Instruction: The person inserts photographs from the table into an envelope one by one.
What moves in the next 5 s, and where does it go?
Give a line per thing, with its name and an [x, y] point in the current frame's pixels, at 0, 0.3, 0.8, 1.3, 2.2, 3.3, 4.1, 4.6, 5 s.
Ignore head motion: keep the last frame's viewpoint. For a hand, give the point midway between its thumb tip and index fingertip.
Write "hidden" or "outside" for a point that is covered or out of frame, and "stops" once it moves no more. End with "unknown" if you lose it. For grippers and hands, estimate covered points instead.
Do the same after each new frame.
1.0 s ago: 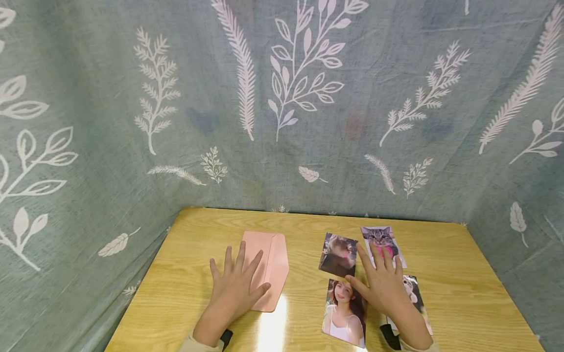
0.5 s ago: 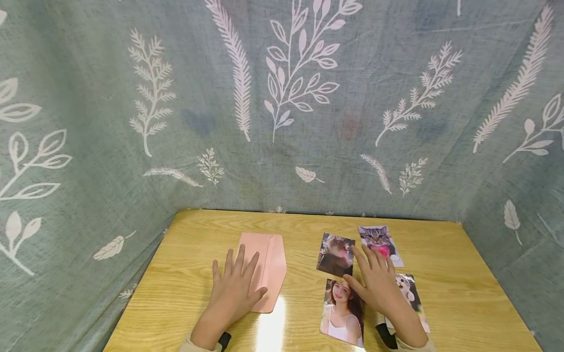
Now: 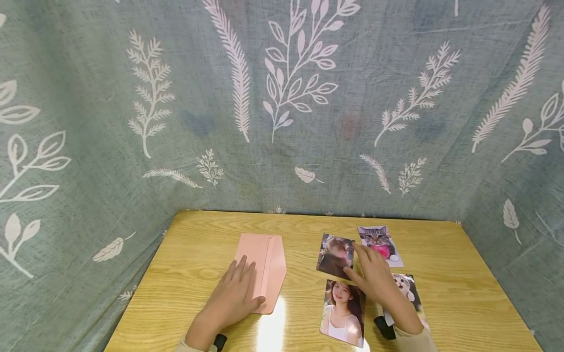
dark photograph: [336, 256] [336, 256] [336, 257] [336, 257] [336, 257] [329, 250] [307, 250] [292, 256] [282, 258]
left hand: [251, 281] [248, 285] [241, 288] [240, 289] unknown
right hand: [343, 257] [343, 251] [343, 247] [342, 251] [347, 248] [342, 236] [318, 233] [301, 235] [291, 237]

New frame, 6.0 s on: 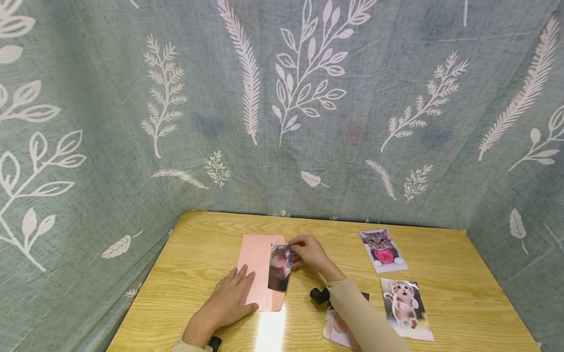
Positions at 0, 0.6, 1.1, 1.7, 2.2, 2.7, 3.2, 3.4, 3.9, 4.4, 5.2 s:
dark photograph: [280, 268] [276, 271] [277, 271] [277, 271] [276, 270] [275, 269] [274, 268] [273, 270] [270, 272] stops
right hand: [283, 247] [273, 249] [278, 246] [282, 250] [279, 250] [275, 249] [273, 248] [271, 248] [267, 250] [268, 252] [295, 250]

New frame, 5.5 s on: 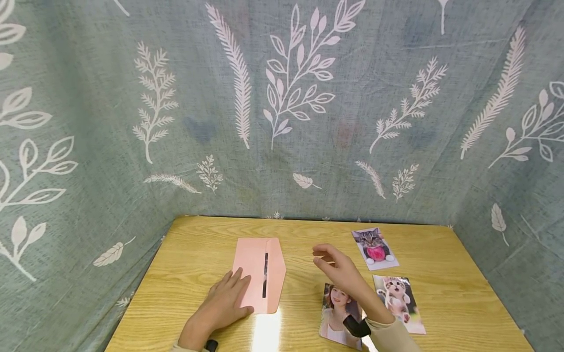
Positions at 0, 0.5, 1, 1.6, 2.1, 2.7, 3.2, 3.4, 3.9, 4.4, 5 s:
photograph of woman in white top: [339, 316] [339, 316] [339, 316] [340, 317] [340, 315] [339, 312] [336, 307] [336, 304] [334, 299] [331, 294] [314, 281]
right hand: [306, 255] [335, 263] [346, 280] [349, 295] [349, 295] [350, 294] [350, 295] [350, 294] [349, 286] [348, 278] [334, 266]

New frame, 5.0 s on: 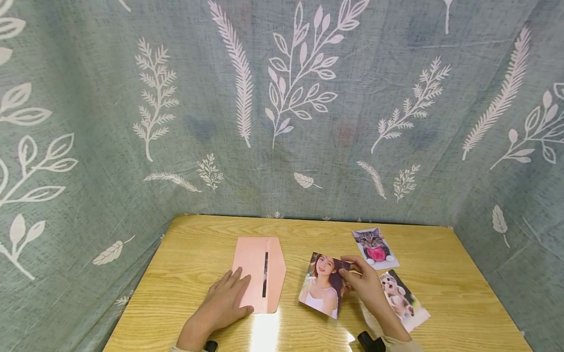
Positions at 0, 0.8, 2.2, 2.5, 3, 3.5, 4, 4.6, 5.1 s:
photograph of woman in white top: [323, 285] [302, 265] [282, 267] [279, 267] [279, 268] [277, 268] stops
right hand: [334, 266] [310, 248] [286, 248] [282, 248] [281, 248] [278, 249] [272, 251] [273, 250] [284, 248]

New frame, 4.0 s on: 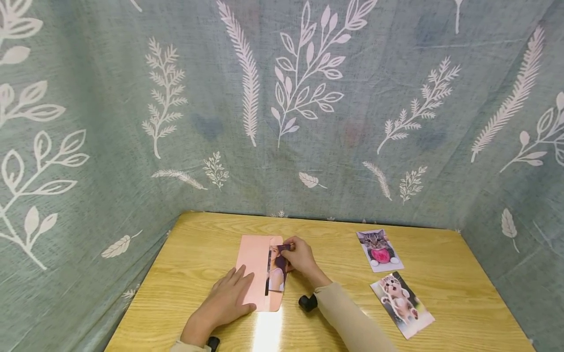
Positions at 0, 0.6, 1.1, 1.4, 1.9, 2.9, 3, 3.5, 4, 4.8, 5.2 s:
right hand: [275, 249] [277, 248] [288, 247] [288, 245] [286, 246] [278, 251] [277, 251] [272, 252] [267, 252] [274, 250] [292, 244]

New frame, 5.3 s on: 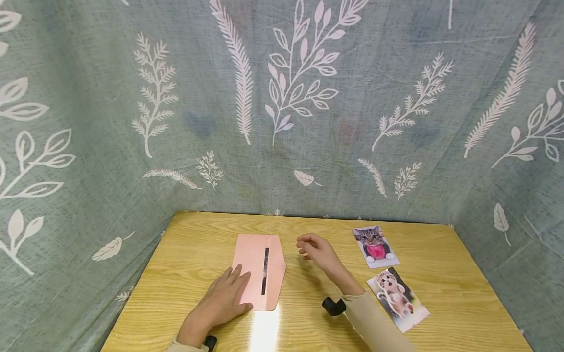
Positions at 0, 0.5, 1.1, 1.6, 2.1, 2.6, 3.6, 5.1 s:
photograph of cat with pink heart: [375, 246] [375, 246] [375, 246] [375, 246] [374, 246] [376, 246] [369, 242] [346, 246]
right hand: [292, 242] [312, 231] [342, 222] [364, 220] [367, 226] [369, 231] [373, 225] [357, 228]

